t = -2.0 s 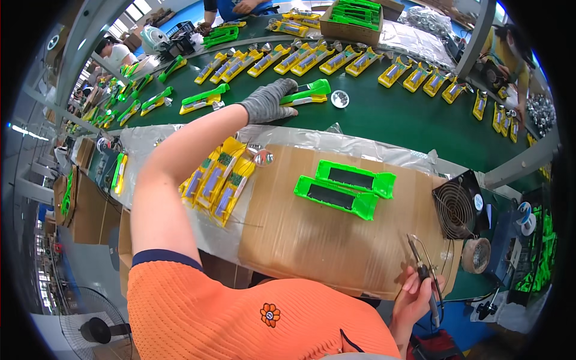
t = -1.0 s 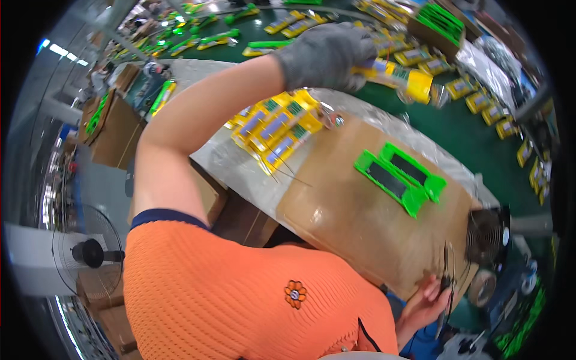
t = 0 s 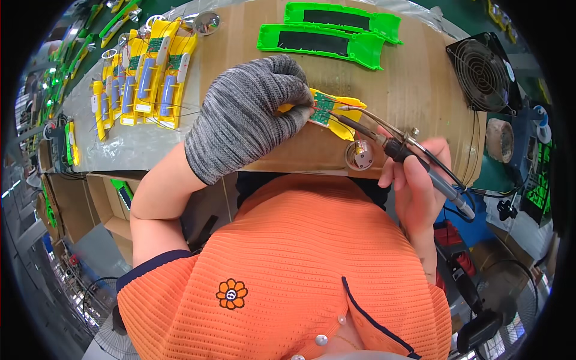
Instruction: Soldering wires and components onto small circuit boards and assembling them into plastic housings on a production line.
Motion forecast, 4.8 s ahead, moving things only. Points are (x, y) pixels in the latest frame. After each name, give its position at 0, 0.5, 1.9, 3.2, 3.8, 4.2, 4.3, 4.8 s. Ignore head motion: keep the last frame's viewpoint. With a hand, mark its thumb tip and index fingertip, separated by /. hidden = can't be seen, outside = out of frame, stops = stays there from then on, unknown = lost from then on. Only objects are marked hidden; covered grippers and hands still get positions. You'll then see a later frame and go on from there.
soldering iron with solder feed tube: (398, 150) (405, 146) (385, 138) (447, 124) (413, 87) (426, 125) (421, 124) (410, 120)
yellow housing with battery and circuit board: (313, 108) (314, 108) (313, 107) (368, 137) stops
green cover with black solar panel: (320, 44) (320, 44) (320, 44) (320, 44) (338, 48) (378, 106) stops
left hand: (298, 110)/(303, 102) (300, 106)/(310, 96) (293, 107)/(303, 96) (359, 140)/(381, 127) (292, 61)/(294, 52) (337, 81)/(343, 76) stops
right hand: (408, 158)/(418, 151) (416, 148)/(419, 144) (396, 143)/(405, 138) (464, 130)/(457, 132) (423, 95)/(427, 93) (437, 129)/(442, 125) (431, 129)/(438, 125) (423, 123)/(427, 123)

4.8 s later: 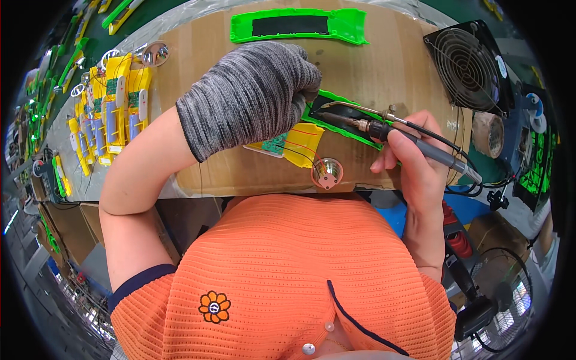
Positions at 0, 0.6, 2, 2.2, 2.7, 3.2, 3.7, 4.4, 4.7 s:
soldering iron with solder feed tube: (380, 131) (409, 135) (424, 159) (413, 158) (410, 155) (409, 153) (420, 153) (415, 128) (419, 146)
yellow housing with battery and circuit board: (272, 142) (272, 142) (272, 142) (272, 142) (272, 142) (272, 142) (272, 142) (272, 142) (279, 121)
green cover with black solar panel: (347, 117) (347, 117) (362, 123) (371, 126) (371, 126) (371, 126) (371, 126) (337, 98) (306, 95)
left hand: (295, 93)/(302, 87) (294, 93)/(301, 87) (334, 124)/(338, 114) (338, 122)/(335, 113) (337, 120)/(334, 111) (335, 119)/(333, 111) (341, 125)/(343, 115) (314, 101)/(314, 90) (204, 142)/(230, 125)
right hand: (394, 134)/(400, 132) (421, 142)/(423, 136) (436, 164)/(439, 159) (423, 165)/(431, 158) (418, 162)/(426, 157) (417, 161)/(425, 156) (434, 163)/(430, 160) (430, 138)/(429, 138) (433, 157)/(434, 149)

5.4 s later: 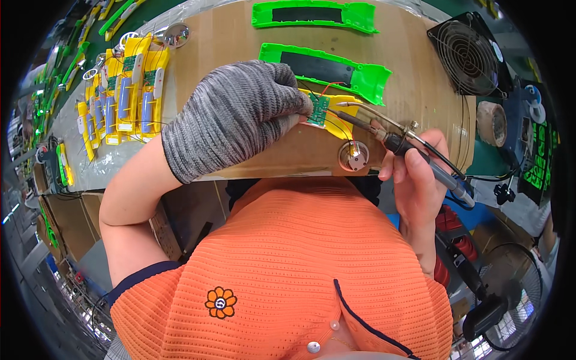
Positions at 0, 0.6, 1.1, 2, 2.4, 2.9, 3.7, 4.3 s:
soldering iron with solder feed tube: (398, 146) (381, 149) (378, 153) (440, 128) (442, 126) (447, 115) (446, 111) (449, 125)
yellow housing with battery and circuit board: (311, 110) (314, 112) (316, 111) (307, 128) outside outside stops
green cover with black solar panel: (324, 70) (324, 70) (324, 70) (312, 111) outside outside stops
green cover with black solar panel: hidden hidden hidden hidden hidden hidden (80, 194) (318, 85)
green cover with black solar panel: hidden hidden hidden hidden hidden hidden (73, 191) (335, 41)
left hand: (293, 119)/(300, 109) (292, 113)/(299, 104) (291, 113)/(297, 104) (271, 122)/(306, 80) outside (48, 117)/(44, 107) (98, 199)/(83, 193) (316, 52)/(318, 21)
right hand: (411, 152)/(416, 145) (393, 156)/(404, 151) (387, 159)/(401, 155) (450, 135)/(451, 138) (452, 133)/(448, 137) (458, 123)/(449, 142) (457, 119)/(451, 131) (457, 135)/(456, 141)

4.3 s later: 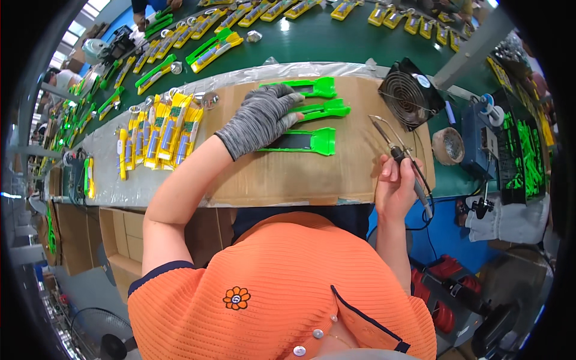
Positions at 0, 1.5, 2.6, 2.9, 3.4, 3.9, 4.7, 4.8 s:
soldering iron with solder feed tube: (399, 155) (383, 149) (397, 157) (404, 164) (409, 160) (403, 158) (398, 162) (395, 162)
yellow housing with battery and circuit board: (217, 53) hidden (206, 53) (193, 58) stops
green cover with black solar panel: (209, 45) hidden (200, 42) (189, 48) stops
brown cardboard box: (124, 247) (331, 35) hidden hidden hidden hidden hidden hidden
yellow housing with battery and circuit board: hidden hidden hidden (198, 28) (185, 35) (149, 47) hidden hidden
left hand: (297, 119)/(298, 98) (247, 268)/(248, 275) (196, 48)/(199, 41) (195, 28)/(189, 26) (205, 32)/(192, 24) (146, 70)/(148, 62) (202, 26)/(198, 25) (211, 31)/(204, 32)
right hand: (407, 161)/(407, 166) (385, 151)/(387, 151) (405, 161)/(405, 164) (413, 168)/(412, 166) (417, 165)/(413, 165) (413, 161)/(408, 163) (405, 165)/(406, 170) (401, 167)/(404, 169)

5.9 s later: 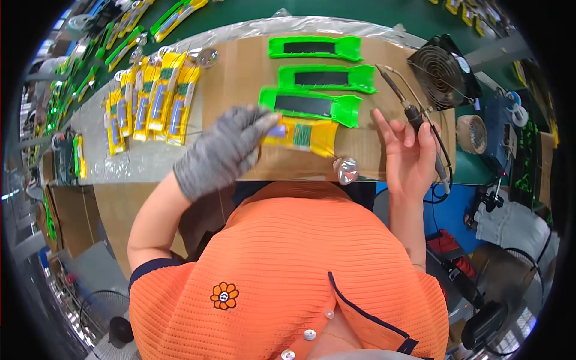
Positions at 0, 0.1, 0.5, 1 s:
soldering iron with solder feed tube: (414, 116) (397, 109) (388, 153) (357, 139)
yellow housing with battery and circuit board: (290, 135) (288, 119) (295, 121) (292, 122)
left hand: (254, 143)/(281, 112) (256, 127)/(279, 98) (284, 127)/(291, 115) (283, 126)/(285, 114)
right hand: (426, 127)/(422, 123) (412, 119)/(408, 113) (396, 159)/(403, 148) (367, 140)/(374, 137)

